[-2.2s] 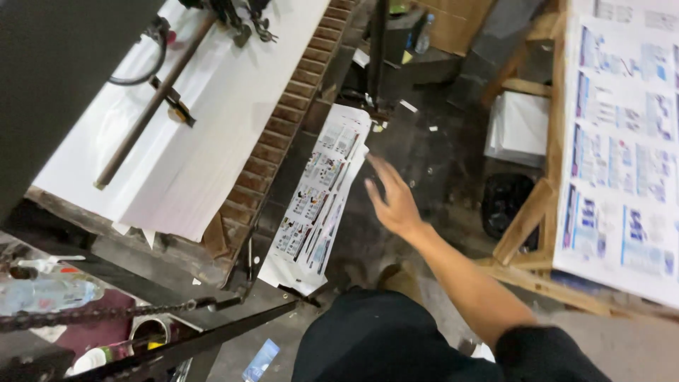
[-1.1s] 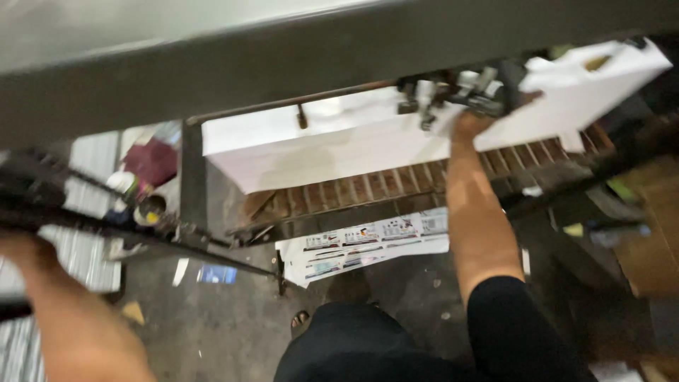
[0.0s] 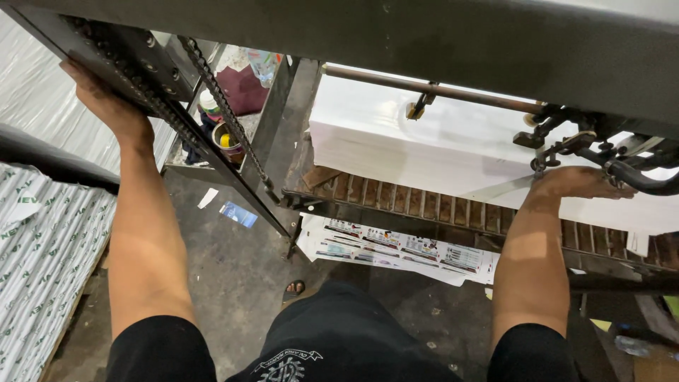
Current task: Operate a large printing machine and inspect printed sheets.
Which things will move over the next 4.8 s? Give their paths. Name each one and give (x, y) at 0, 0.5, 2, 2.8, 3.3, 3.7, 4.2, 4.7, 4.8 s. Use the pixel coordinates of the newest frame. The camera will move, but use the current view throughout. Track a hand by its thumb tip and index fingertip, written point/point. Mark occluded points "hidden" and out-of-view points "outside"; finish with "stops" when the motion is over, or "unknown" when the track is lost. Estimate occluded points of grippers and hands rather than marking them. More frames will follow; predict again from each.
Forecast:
left hand: (66, 71)/(111, 61) (66, 74)/(109, 62) outside unknown
right hand: (613, 165)/(638, 184) (609, 177)/(626, 192) (496, 364)/(497, 357) outside outside outside outside outside outside

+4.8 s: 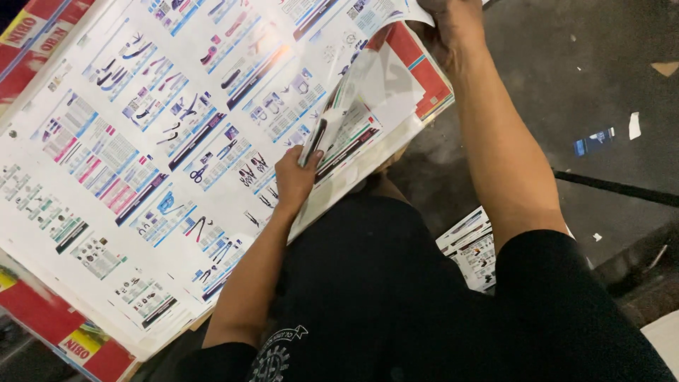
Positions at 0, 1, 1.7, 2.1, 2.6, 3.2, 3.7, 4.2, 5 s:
colour-printed catalogue sheets: (180, 133) (241, 122) (244, 109) (244, 110) (234, 115) (239, 115) (244, 112) (239, 111) (235, 115)
left hand: (321, 152)/(310, 152) (387, 142)/(396, 117) (431, 111)/(432, 93) (450, 127)/(432, 89) (416, 98)/(404, 97) (422, 98)/(412, 80) (444, 113)/(436, 96) (428, 104)/(415, 105) (400, 87)/(388, 91)
right hand: outside (463, 35)/(460, 15) (484, 69)/(477, 68) (463, 98)/(454, 77) (499, 71)/(510, 45) (497, 46)/(493, 56) (497, 30)/(492, 49) (494, 52)/(499, 43) (471, 80)/(472, 73)

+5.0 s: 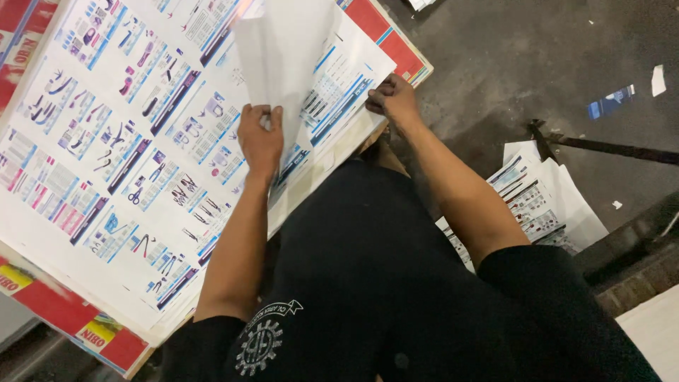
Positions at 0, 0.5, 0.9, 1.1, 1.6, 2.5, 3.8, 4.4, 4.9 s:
colour-printed catalogue sheets: (152, 138) (151, 140) (118, 167) (106, 169) (139, 140) (146, 151) (119, 170) (149, 146) (151, 136)
left hand: (280, 109)/(272, 112) (268, 108)/(262, 113) (136, 121)/(130, 128) (107, 137)/(107, 142) (241, 116)/(235, 118) (324, 132)/(310, 121) (175, 176)/(168, 175) (315, 137)/(316, 129) (326, 140)/(317, 122)
right hand: (371, 90)/(373, 81) (372, 94)/(374, 84) (372, 93)/(376, 85) (373, 92)/(375, 83) (373, 92)/(373, 81) (363, 89)/(383, 58) (371, 87)/(387, 52) (370, 101)/(399, 52) (352, 102)/(366, 65)

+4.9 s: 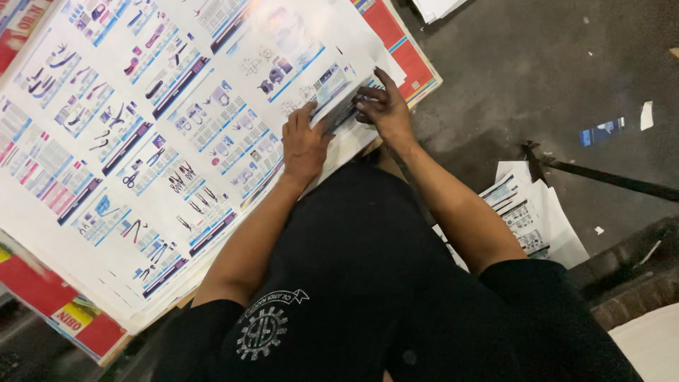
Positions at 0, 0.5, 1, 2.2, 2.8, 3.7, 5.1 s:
black-and-white printed sheet with blank back: hidden hidden hidden hidden hidden (352, 108) (331, 97)
left hand: (332, 140)/(325, 121) (321, 131)/(311, 98) (312, 126)/(311, 98) (313, 128)/(306, 103) (327, 135)/(309, 100) (330, 150)/(320, 120) (311, 129)/(305, 124)
right hand: (361, 104)/(378, 69) (359, 117)/(370, 82) (390, 81)/(402, 56) (391, 77)/(402, 66) (392, 89)/(394, 65) (392, 92)/(400, 69) (345, 100)/(355, 81)

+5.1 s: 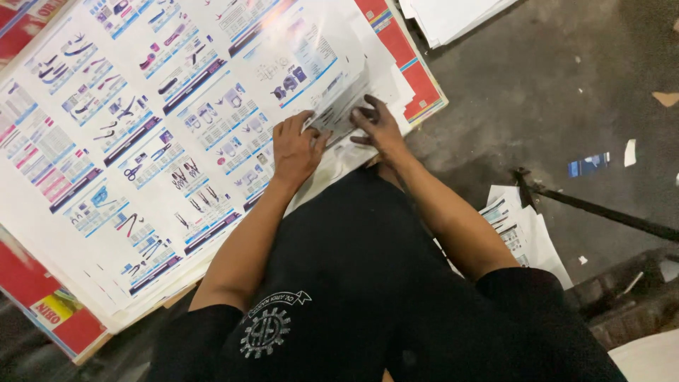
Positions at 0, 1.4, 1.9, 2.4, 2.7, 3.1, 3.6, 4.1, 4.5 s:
colour-printed catalogue sheets: (167, 117) (127, 147) (33, 356) (33, 356) (33, 356) (33, 356) (33, 356) hidden hidden
black-and-white printed sheet with blank back: (345, 106) (323, 5) outside (72, 13) (66, 170) (131, 152) (152, 131) (158, 122) (166, 123)
left hand: (323, 135)/(317, 130) (288, 144)/(293, 119) (312, 165)/(287, 107) (275, 150)/(297, 163) (276, 180)/(285, 170) (257, 208)/(264, 196) (247, 210)/(263, 198) (259, 183)/(271, 181) (296, 167)/(310, 169)
right hand: (358, 111)/(368, 94) outside unknown

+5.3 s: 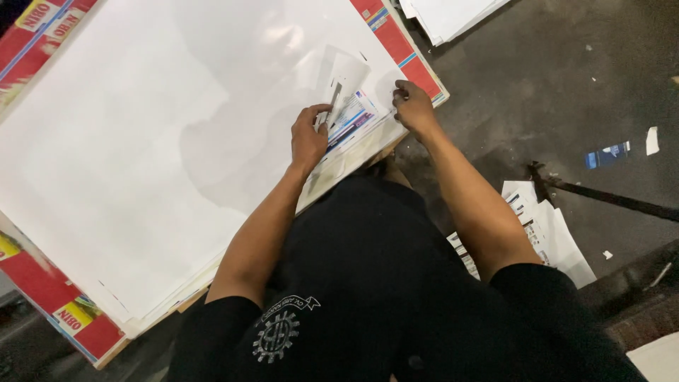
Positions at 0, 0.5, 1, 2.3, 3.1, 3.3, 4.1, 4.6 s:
colour-printed catalogue sheets: (350, 122) (363, 104) (355, 103) (348, 80) (339, 62) (337, 55) (313, 64) (321, 60)
black-and-white printed sheet with blank back: (175, 133) (179, 120) (180, 119) (174, 125) (173, 123) (172, 125) (164, 136) (164, 132)
left hand: (322, 126)/(329, 108) (349, 145)/(347, 117) (322, 125)/(318, 98) (322, 123)/(318, 117) (312, 123)/(317, 108) (315, 118)/(311, 98) (335, 147)/(334, 125) (324, 131)/(327, 111)
right hand: (397, 95)/(398, 80) (392, 76)/(377, 91) (376, 99)/(368, 104) (406, 51)/(390, 67) (396, 95)/(399, 78) (401, 90)/(405, 72) (394, 68)/(401, 68) (400, 82)/(403, 74)

